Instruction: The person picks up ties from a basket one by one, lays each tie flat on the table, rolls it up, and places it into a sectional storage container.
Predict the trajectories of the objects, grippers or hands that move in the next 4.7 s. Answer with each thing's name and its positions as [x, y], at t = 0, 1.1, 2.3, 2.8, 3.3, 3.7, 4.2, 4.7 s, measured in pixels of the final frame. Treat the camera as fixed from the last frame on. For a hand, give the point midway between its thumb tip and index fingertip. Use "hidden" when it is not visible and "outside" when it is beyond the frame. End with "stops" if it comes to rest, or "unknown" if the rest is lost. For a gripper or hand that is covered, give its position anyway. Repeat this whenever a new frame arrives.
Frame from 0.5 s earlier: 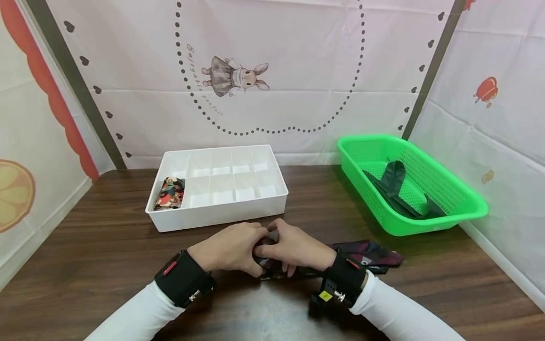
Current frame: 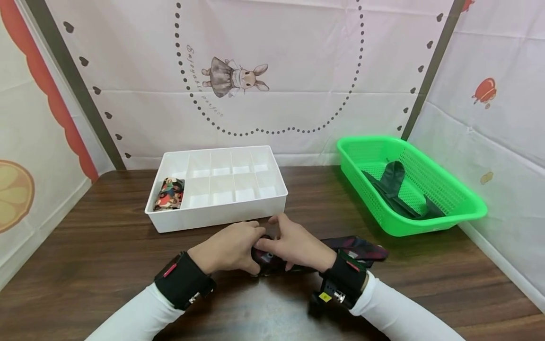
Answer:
maroon and black patterned tie: [332, 246] [274, 257] [276, 261] [269, 251] stops

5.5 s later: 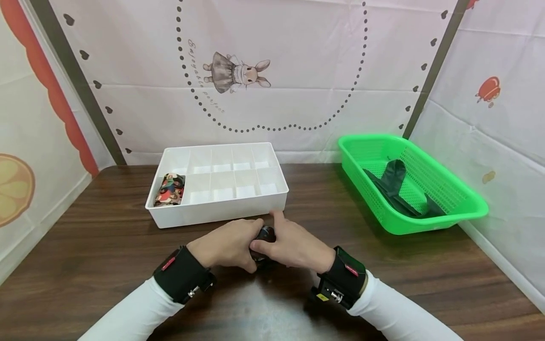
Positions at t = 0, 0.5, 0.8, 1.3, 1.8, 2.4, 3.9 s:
maroon and black patterned tie: [265, 237] [262, 252] [263, 251] [263, 249] [265, 249] [265, 248] [265, 201]
left hand: [247, 251] [249, 236] [249, 241] [254, 244] [253, 231] [254, 230] [248, 204]
right hand: [250, 226] [256, 234] [256, 228] [253, 233] [260, 230] [264, 232] [261, 200]

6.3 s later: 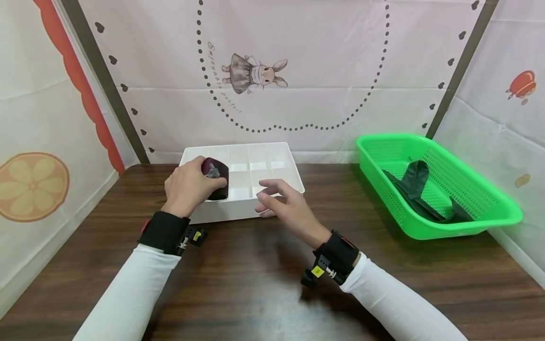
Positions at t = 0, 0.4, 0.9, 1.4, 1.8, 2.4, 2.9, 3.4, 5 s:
maroon and black patterned tie: [217, 177] [220, 180] [224, 181] [225, 186] [223, 187] [225, 187] [227, 186] [228, 186] [218, 184]
left hand: [207, 174] [209, 182] [211, 185] [213, 188] [209, 178] [209, 184] [207, 188] [207, 191] [257, 204]
right hand: [249, 190] [237, 213] [235, 228] stops

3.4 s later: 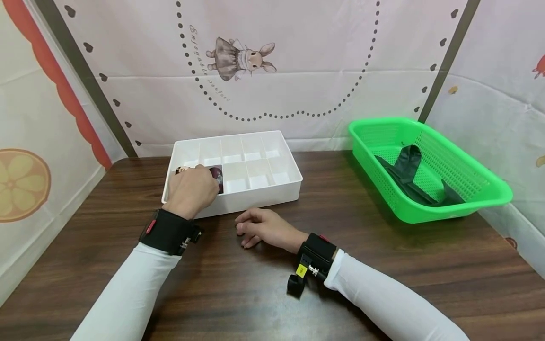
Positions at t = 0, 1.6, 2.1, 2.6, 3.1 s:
maroon and black patterned tie: [216, 177] [204, 175] stops
dark green patterned tie: [407, 175] [407, 175] [402, 171] [425, 126] hidden
left hand: [195, 184] [246, 195] [251, 202] [251, 196] unknown

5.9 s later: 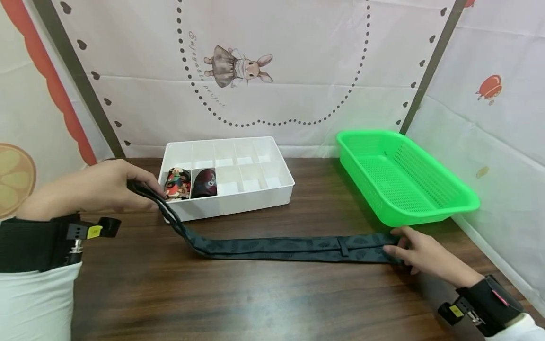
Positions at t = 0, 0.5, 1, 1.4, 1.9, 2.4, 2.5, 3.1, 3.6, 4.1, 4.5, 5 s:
dark green patterned tie: [277, 249] [285, 252] [287, 244] [290, 252] [306, 253] [313, 253] [313, 251] [327, 254] [329, 256] [331, 259] stops
right hand: [377, 238] [399, 242] [420, 245] [419, 245] [435, 247] [410, 259] [390, 261] [197, 259] [178, 258] [183, 252] [185, 250] [191, 250]

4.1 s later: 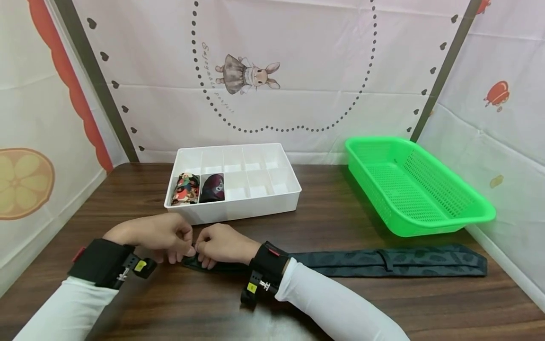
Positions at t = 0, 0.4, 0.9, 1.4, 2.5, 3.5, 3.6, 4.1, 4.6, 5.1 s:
left hand: [181, 250] [184, 252] [184, 259] [184, 258] [193, 257] [204, 256] [206, 256] stops
right hand: [187, 249] [189, 246] [194, 247] [192, 245] [199, 241] [209, 250] [209, 249] [208, 250] [208, 249] [212, 242]

